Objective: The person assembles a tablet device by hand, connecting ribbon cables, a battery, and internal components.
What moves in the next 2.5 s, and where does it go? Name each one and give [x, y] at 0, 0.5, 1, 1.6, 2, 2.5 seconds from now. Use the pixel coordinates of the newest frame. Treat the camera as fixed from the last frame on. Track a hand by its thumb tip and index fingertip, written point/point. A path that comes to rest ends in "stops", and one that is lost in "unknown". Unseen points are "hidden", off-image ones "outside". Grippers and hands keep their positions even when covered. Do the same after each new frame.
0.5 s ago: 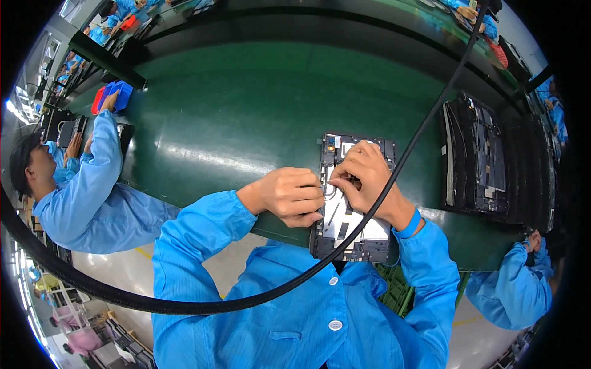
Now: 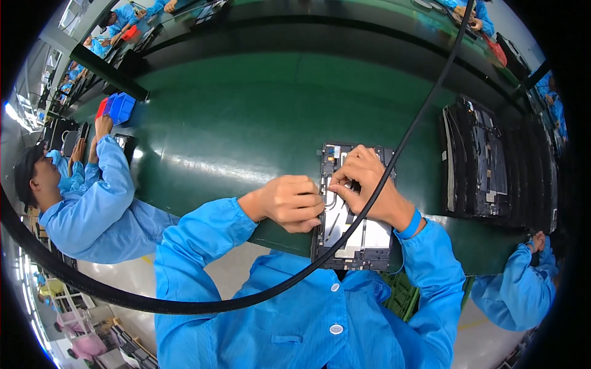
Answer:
thin black cable: [330, 196] [330, 195] [331, 183] [332, 178] stops
left hand: [316, 216]/[320, 206] [319, 213]/[320, 202] [321, 195]/[322, 186] [321, 189]/[324, 178] stops
right hand: [334, 189]/[338, 184] [332, 187]/[338, 182] [336, 181]/[338, 176] [337, 172]/[342, 168] stops

